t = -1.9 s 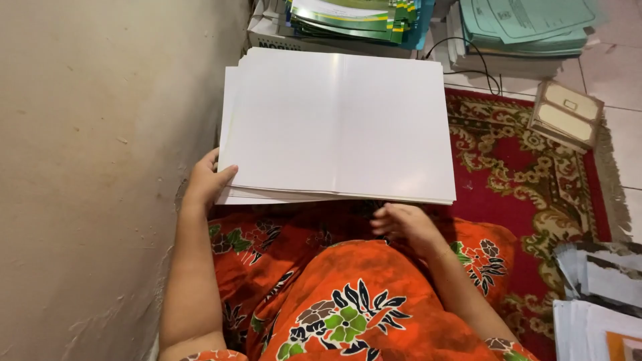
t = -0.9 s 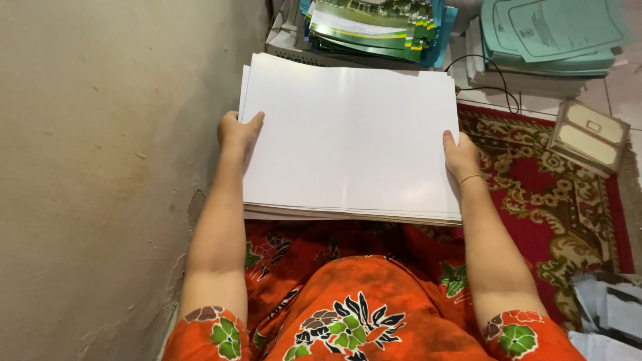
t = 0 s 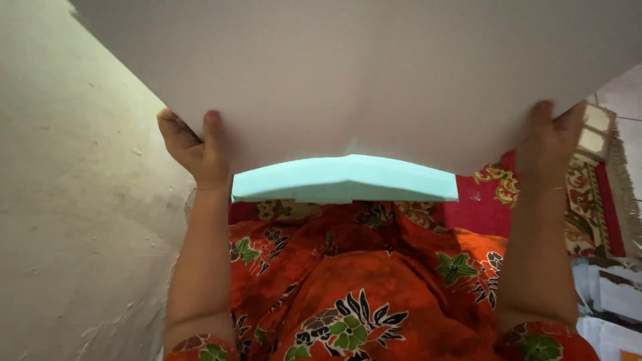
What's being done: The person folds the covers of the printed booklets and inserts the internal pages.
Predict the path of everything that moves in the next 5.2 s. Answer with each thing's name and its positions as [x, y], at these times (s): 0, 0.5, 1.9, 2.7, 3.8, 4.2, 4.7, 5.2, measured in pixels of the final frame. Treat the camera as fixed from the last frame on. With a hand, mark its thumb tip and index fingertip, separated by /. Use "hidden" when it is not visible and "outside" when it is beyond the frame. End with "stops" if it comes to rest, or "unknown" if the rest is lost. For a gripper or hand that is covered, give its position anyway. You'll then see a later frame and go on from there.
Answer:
stack of white unfolded booklet covers: [356, 70] [368, 81] [347, 126] [338, 110] [356, 106] stops
left hand: [209, 113]/[192, 123] [237, 115]/[225, 107] [254, 146]/[237, 144] [250, 135]/[238, 137] [213, 179]/[218, 180] [325, 202]/[316, 182] [321, 180]/[326, 187] [311, 205]/[313, 208]
right hand: [547, 101]/[567, 77] [500, 127]/[516, 111] [431, 154]/[443, 147] [422, 120]/[432, 131] [487, 182]/[468, 175] [374, 196]/[379, 199] [383, 182]/[389, 184] [393, 218]/[383, 212]

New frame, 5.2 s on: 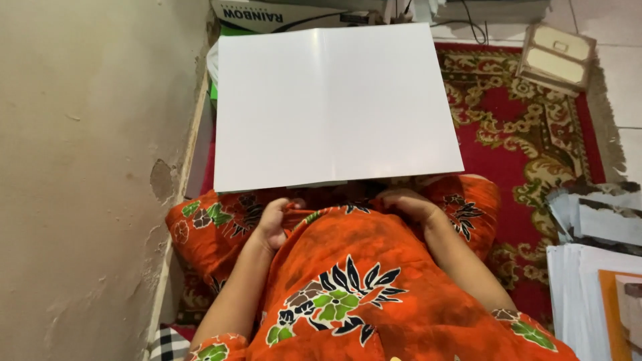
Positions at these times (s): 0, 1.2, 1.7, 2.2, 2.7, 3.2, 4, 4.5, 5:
left hand: [294, 204]/[298, 207] [323, 113]/[302, 90] [315, 127]/[304, 105] [316, 128]/[304, 103] [314, 122]/[302, 102] [315, 121]/[303, 101] [314, 114]/[302, 94] stops
right hand: [382, 208]/[372, 202] [336, 188]/[338, 159] [320, 76]/[328, 54] [337, 198]/[335, 162] [319, 101]/[327, 76] [323, 113]/[328, 86] [443, 175]/[464, 151] [322, 111]/[327, 85] [334, 171]/[336, 140]

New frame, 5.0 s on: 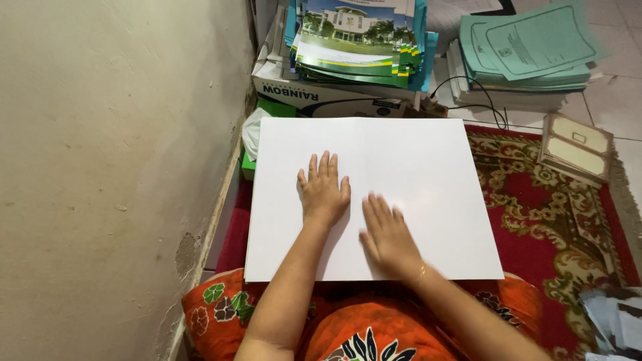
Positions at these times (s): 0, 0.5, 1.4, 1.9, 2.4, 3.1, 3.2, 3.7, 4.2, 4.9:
right hand: [360, 232]/[363, 202] [348, 143]/[355, 121] [348, 141]/[357, 122] [414, 239]/[428, 212] [362, 212]/[366, 184] [362, 239]/[361, 209] [365, 256]/[363, 223] [349, 145]/[356, 124] [363, 246]/[365, 215] [355, 178]/[362, 154]

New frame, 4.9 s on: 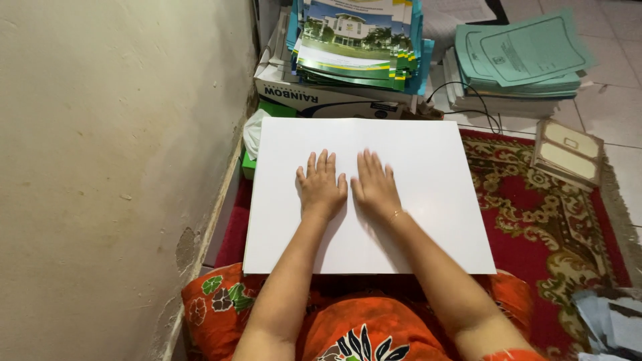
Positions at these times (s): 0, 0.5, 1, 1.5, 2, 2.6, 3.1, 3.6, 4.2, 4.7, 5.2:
left hand: [342, 175]/[333, 157] [367, 190]/[364, 169] [397, 172]/[362, 146] [407, 203]/[382, 170] [383, 142]/[358, 117] [397, 241]/[386, 198] [391, 165]/[365, 137] [295, 246]/[255, 221] [384, 145]/[355, 122] [391, 258]/[375, 211] [382, 136]/[355, 114]
right hand: [352, 180]/[359, 156] [448, 218]/[468, 199] [440, 226]/[473, 209] [435, 225]/[468, 207] [432, 227]/[462, 206] stops

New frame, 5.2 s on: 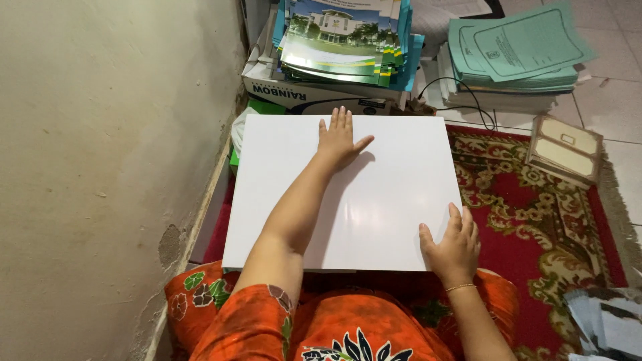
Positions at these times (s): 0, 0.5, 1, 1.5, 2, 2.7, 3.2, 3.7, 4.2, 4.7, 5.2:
left hand: [374, 137]/[348, 115] [384, 301]/[384, 241] [383, 139]/[355, 116] [352, 275]/[328, 226] [358, 267]/[326, 220] [378, 224]/[363, 184] [379, 165]/[357, 135] [378, 268]/[362, 217] [375, 139]/[347, 113] [367, 259]/[340, 217] [291, 222]/[250, 204]

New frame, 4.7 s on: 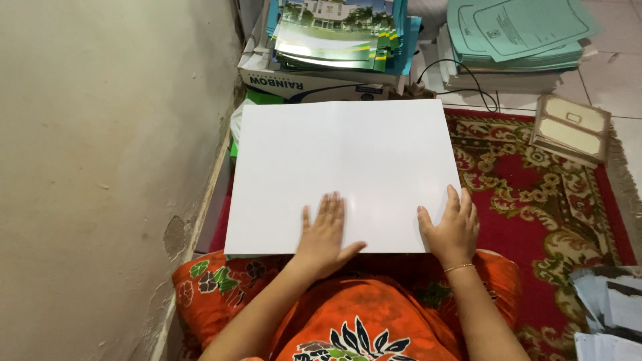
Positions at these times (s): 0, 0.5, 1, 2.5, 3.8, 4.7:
green and yellow printed booklet cover: hidden hidden hidden hidden [341, 166] [383, 179]
left hand: [370, 243]/[342, 202] [294, 210]/[254, 193] [344, 201]/[334, 172] [340, 207]/[318, 182] [355, 212]/[335, 164] [377, 169]/[345, 140]
right hand: [421, 209]/[451, 188] [417, 203]/[449, 184] [394, 192]/[417, 170] [357, 206]/[368, 180] [396, 202]/[419, 180] [405, 223]/[424, 195]

